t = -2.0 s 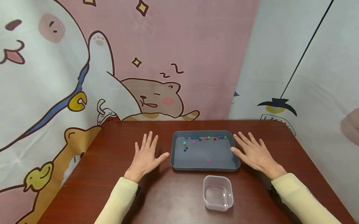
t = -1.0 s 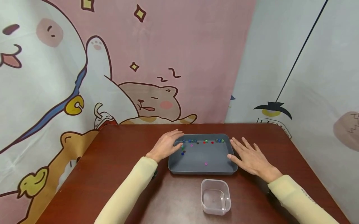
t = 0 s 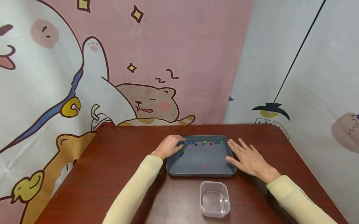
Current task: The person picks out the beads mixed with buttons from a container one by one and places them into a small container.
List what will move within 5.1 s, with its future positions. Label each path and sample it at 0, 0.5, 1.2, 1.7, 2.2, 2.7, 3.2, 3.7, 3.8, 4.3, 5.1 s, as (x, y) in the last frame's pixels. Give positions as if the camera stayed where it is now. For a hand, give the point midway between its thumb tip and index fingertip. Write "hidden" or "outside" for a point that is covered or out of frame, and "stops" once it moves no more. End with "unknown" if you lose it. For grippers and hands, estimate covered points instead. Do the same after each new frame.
blue glass bead: hidden hidden (184, 144) (185, 145) (189, 147) (201, 162) (212, 189) (213, 197) (212, 197) (210, 193) (210, 193)
left hand: (189, 143) (188, 143) (188, 146) (189, 147) (194, 148) (205, 165) (215, 191) (217, 200) (216, 199) (211, 181) (196, 143)

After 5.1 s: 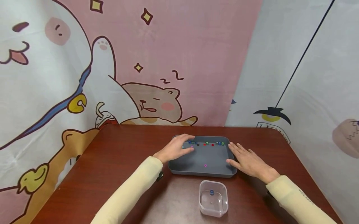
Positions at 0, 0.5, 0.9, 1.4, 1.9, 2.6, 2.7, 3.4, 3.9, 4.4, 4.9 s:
blue glass bead: (190, 142) (190, 142) (190, 142) (190, 142) (190, 142) (190, 146) (190, 146) (191, 147) (191, 145) (191, 146) (202, 160)
left hand: (198, 143) (197, 141) (195, 142) (196, 143) (195, 144) (195, 147) (195, 148) (195, 148) (195, 146) (195, 147) (207, 161)

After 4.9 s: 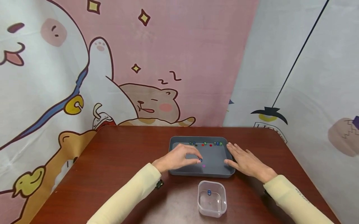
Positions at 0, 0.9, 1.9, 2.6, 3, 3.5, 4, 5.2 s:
blue glass bead: (200, 160) (209, 185) (210, 194) stops
left hand: (205, 162) (214, 187) (215, 196) (216, 196) (213, 173) (202, 143) (199, 141) (196, 146)

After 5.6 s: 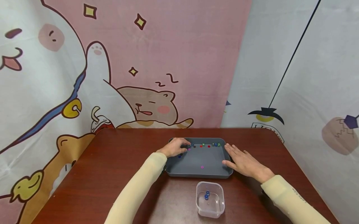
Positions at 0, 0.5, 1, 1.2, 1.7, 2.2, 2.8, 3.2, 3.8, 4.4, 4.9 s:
green glass bead: (189, 146) (188, 149) (188, 151) (188, 151) (189, 148) (194, 146) (202, 158) (207, 172) (211, 192) (211, 200) (210, 201)
left hand: (193, 147) (193, 149) (193, 151) (193, 151) (193, 149) (198, 146) (206, 159) (212, 173) (215, 194) (216, 202) (216, 203)

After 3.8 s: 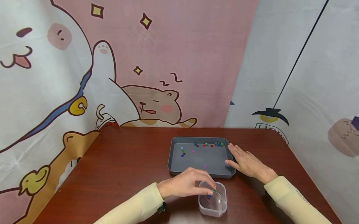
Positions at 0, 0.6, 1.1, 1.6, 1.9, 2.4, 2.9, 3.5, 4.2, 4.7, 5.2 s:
green glass bead: (214, 191) (214, 200) (213, 200) (201, 198) stops
left hand: (218, 193) (219, 202) (219, 202) (213, 183) (207, 167) (208, 153) (208, 147) (205, 142) (203, 141) stops

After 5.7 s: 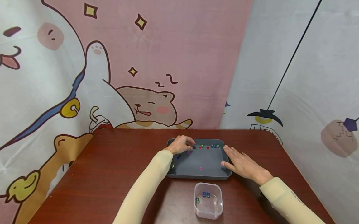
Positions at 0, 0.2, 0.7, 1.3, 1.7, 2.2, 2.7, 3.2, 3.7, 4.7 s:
blue-gray glass bead: (193, 146) (193, 146) (193, 147) (193, 147) (194, 143) (198, 140) (202, 143) (208, 152) (211, 166) (209, 192)
left hand: (198, 147) (197, 147) (197, 148) (197, 148) (199, 144) (202, 141) (207, 144) (212, 153) (216, 168) (215, 193)

